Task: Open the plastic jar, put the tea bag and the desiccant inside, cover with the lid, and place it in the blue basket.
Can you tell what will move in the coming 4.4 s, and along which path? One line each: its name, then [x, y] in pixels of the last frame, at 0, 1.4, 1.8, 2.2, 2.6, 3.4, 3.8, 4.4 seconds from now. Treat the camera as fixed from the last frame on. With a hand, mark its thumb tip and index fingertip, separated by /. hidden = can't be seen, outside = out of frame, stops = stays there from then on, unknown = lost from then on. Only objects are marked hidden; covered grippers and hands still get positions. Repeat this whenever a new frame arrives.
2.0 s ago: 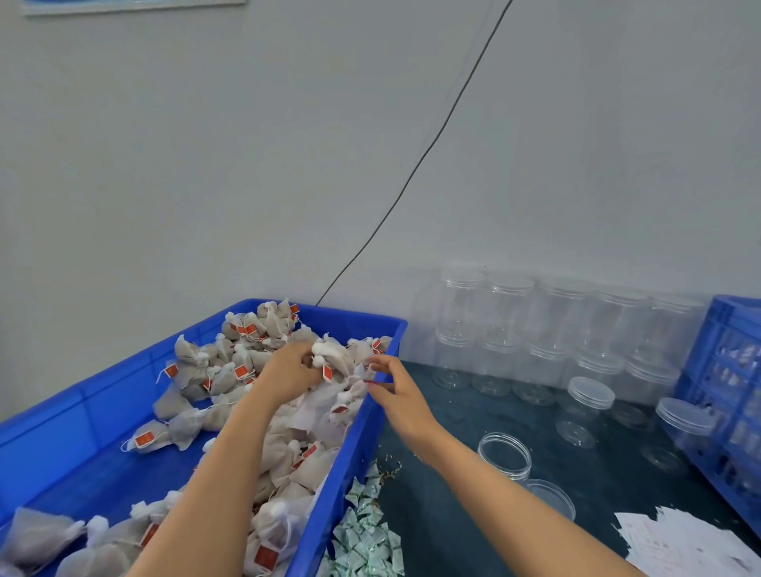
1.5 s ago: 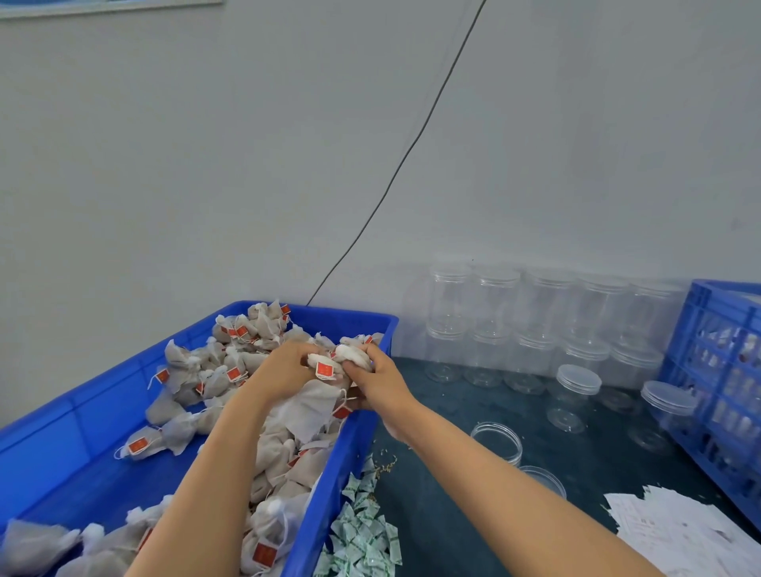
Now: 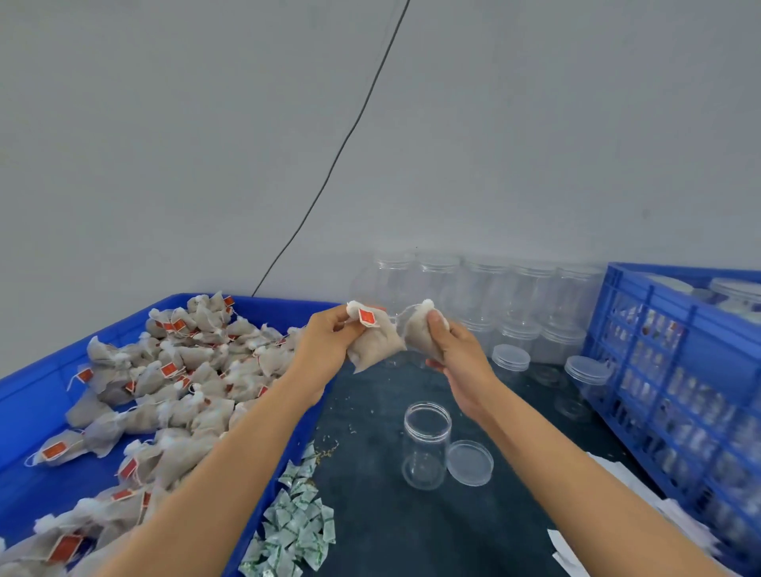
white tea bag with red tag: [421, 330] [424, 420] [419, 470] stops
white tea bag with red tag: [373, 338] [395, 397] [395, 396] [420, 390] [399, 389] [420, 388] [426, 415] [436, 427]
white tea bag with red tag: hidden hidden hidden hidden [431, 410] [429, 456] stops
left hand: [365, 318]/[384, 312] [379, 370]/[388, 373] [379, 370]/[389, 372] [410, 366]/[418, 376] [391, 369]/[397, 367] [405, 371]/[411, 367] [427, 399]/[412, 373] [423, 405]/[421, 404]
right hand: [428, 311]/[410, 319] [437, 406]/[427, 406] [447, 417]/[417, 423] [423, 373]/[420, 371] [423, 400]/[427, 390] [456, 385]/[440, 391] [428, 403]/[429, 401] [472, 412]/[435, 412]

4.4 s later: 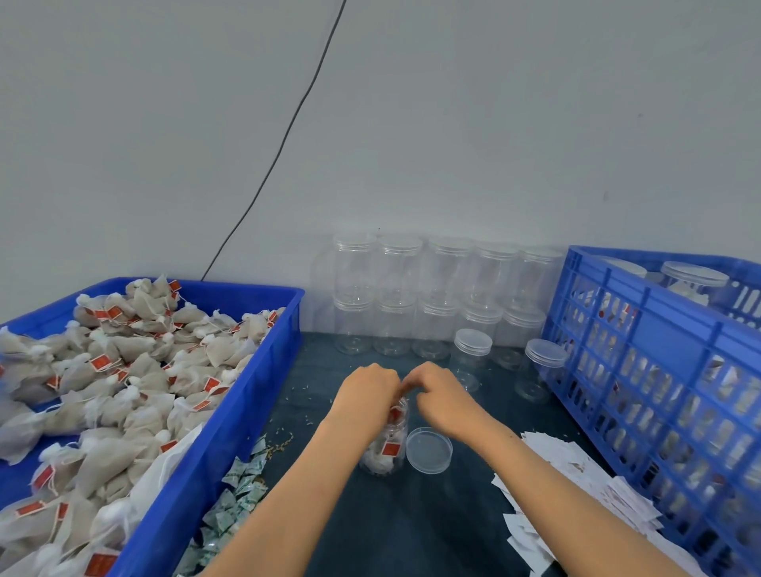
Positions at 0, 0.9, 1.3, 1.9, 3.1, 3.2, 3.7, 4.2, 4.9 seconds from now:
small green desiccant packet: hidden hidden [274, 514] [330, 451] [385, 411] [392, 412] [388, 414] hidden hidden
white paper slip: hidden hidden hidden hidden [510, 465] [510, 466] [426, 401] [380, 421] [385, 415]
left hand: [381, 394]/[379, 392] [262, 445]/[293, 432] [298, 529]/[282, 493] [337, 441]/[329, 440] [387, 386]/[382, 381] [384, 406]/[373, 389] [410, 469]/[380, 419] [406, 463]/[383, 415] [405, 460]/[377, 409]
right hand: [431, 400]/[393, 400] [409, 408]/[384, 407] [447, 416]/[412, 395] [484, 428]/[454, 409] [498, 475]/[505, 451] [499, 476]/[511, 454] [427, 388]/[427, 396] [369, 408]/[371, 401] [411, 469]/[437, 411]

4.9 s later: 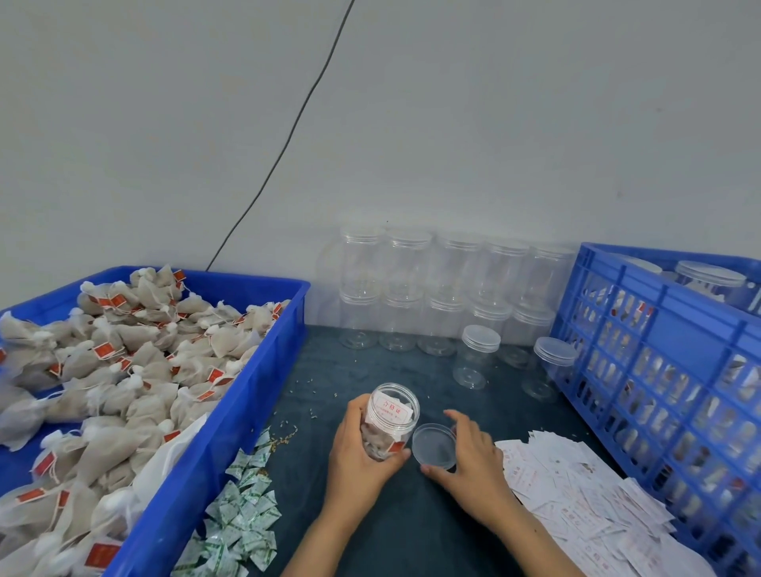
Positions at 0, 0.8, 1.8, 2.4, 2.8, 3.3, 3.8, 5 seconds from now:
clear plastic jar: [388, 424] [397, 431] [373, 417] [387, 427] [390, 433] [378, 420] [383, 423] [407, 409]
clear round lid: [435, 446] [414, 413] [400, 394] [407, 403] [414, 419] [404, 409] [402, 403] [432, 384]
left hand: [412, 455]/[384, 403] [412, 460]/[398, 403] [371, 403]/[371, 403] [379, 411]/[391, 419] [386, 410]/[392, 427] [374, 405]/[380, 413] [367, 399]/[395, 418] [423, 433]/[399, 404]
right hand: [417, 465]/[444, 407] [407, 432]/[402, 379] [398, 413]/[386, 364] [395, 389]/[405, 396] [404, 413]/[397, 399] [396, 417]/[387, 373] [388, 406]/[390, 382] [408, 394]/[440, 351]

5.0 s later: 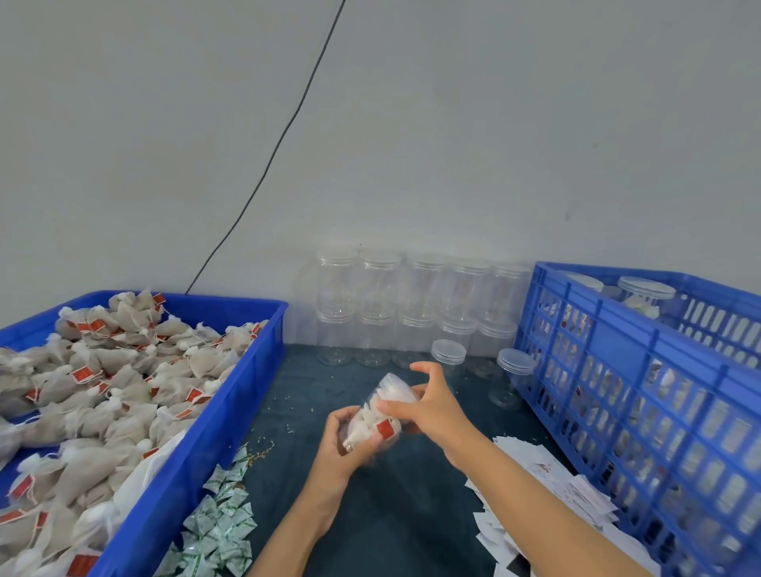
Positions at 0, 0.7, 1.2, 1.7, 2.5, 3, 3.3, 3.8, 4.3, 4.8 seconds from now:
clear plastic jar: [376, 419] [500, 339] [731, 301] [758, 371] [745, 395] hidden hidden hidden hidden hidden
clear round lid: [396, 394] [505, 305] [745, 256] [751, 354] [744, 369] hidden hidden hidden hidden hidden
clear plastic jar: [446, 368] [446, 368] [446, 368] [446, 368] [446, 368] [446, 368] [446, 368] [446, 368] [445, 368] [408, 425]
clear round lid: [448, 351] [448, 351] [448, 351] [448, 351] [448, 351] [448, 351] [448, 351] [448, 351] [452, 354] [427, 405]
left hand: [388, 439]/[369, 415] [510, 360]/[486, 325] [721, 301]/[722, 237] [677, 321]/[727, 339] [728, 342]/[722, 368] [576, 300]/[607, 296] [451, 330]/[473, 323] [419, 375]/[422, 357] [439, 385]/[432, 343] [418, 454]/[407, 386]
right hand: [375, 404]/[406, 364] [482, 314]/[510, 283] [709, 265]/[756, 227] [743, 379]/[748, 332] outside/[715, 358] [636, 302]/[614, 280] [526, 341]/[511, 323] [461, 379]/[463, 356] [445, 384]/[458, 348] [412, 393]/[423, 399]

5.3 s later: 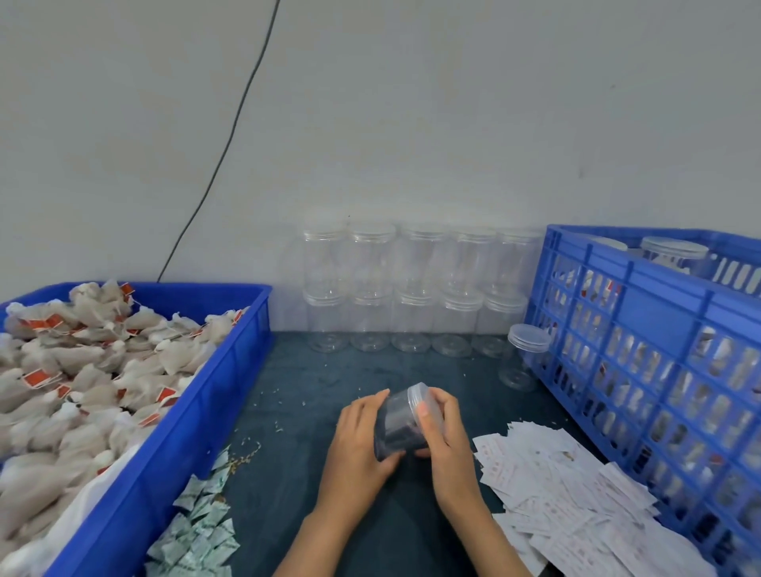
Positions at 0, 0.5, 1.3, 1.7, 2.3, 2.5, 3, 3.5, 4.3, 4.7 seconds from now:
clear plastic jar: [403, 424] [392, 429] [399, 431] [395, 427] [393, 429] [386, 422] [368, 427] stops
clear round lid: [426, 413] [417, 414] [426, 424] [423, 417] [423, 430] [434, 419] [426, 442] [416, 452] stops
left hand: [402, 450]/[389, 391] [408, 466]/[388, 400] [393, 462]/[391, 400] [394, 457]/[385, 396] [366, 451]/[383, 397] [375, 448]/[376, 394] [395, 455]/[358, 417] [388, 484]/[338, 398] [148, 438]/[142, 403] [181, 416]/[165, 420]
right hand: [420, 405]/[418, 395] [416, 418]/[401, 382] [422, 421]/[435, 377] [411, 430]/[421, 381] [420, 417]/[418, 393] [416, 431]/[424, 391] [402, 453]/[435, 425] [407, 447]/[419, 410] [223, 398]/[176, 378] [179, 400]/[142, 385]

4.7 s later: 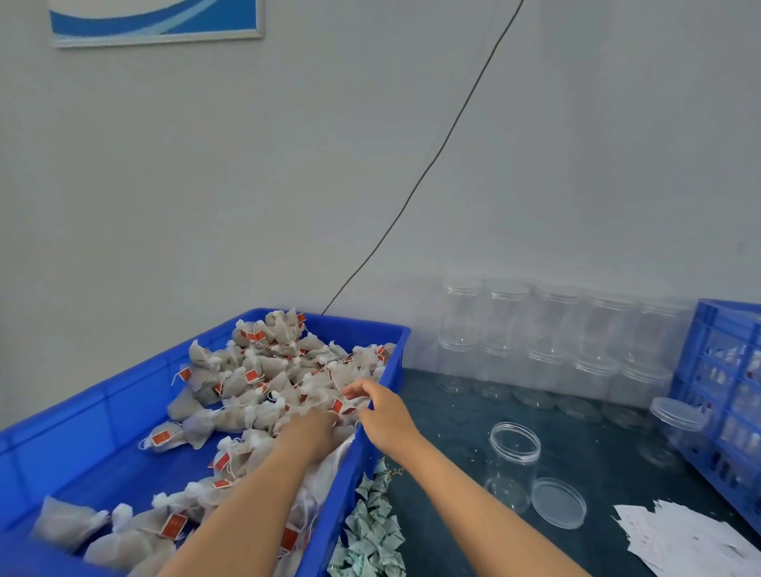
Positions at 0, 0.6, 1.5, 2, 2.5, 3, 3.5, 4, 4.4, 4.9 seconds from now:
white tea bag with red tag: hidden hidden hidden hidden [310, 390] [500, 395] [529, 419] [520, 453] [520, 490] [520, 490]
white tea bag with red tag: hidden [336, 370] [340, 381] [340, 385] [353, 373] [556, 379] [586, 440] [550, 405] [542, 412] [537, 410]
white tea bag with red tag: hidden hidden hidden hidden hidden [557, 427] hidden hidden hidden [564, 443]
left hand: [354, 423]/[336, 425] [340, 383]/[335, 382] [296, 438]/[277, 414] [284, 440]/[257, 425] [293, 385]/[295, 388] [486, 376]/[485, 378] [510, 405]/[510, 408] [513, 431]/[515, 430] [498, 420]/[519, 427] [534, 408]/[539, 402]
right hand: [366, 409]/[342, 392] [343, 369]/[351, 361] [327, 384]/[345, 370] [325, 389]/[345, 371] [337, 377]/[345, 372] [530, 373]/[534, 373] [562, 431]/[570, 430] [529, 405]/[534, 403] [520, 417]/[524, 414] [527, 415]/[530, 403]

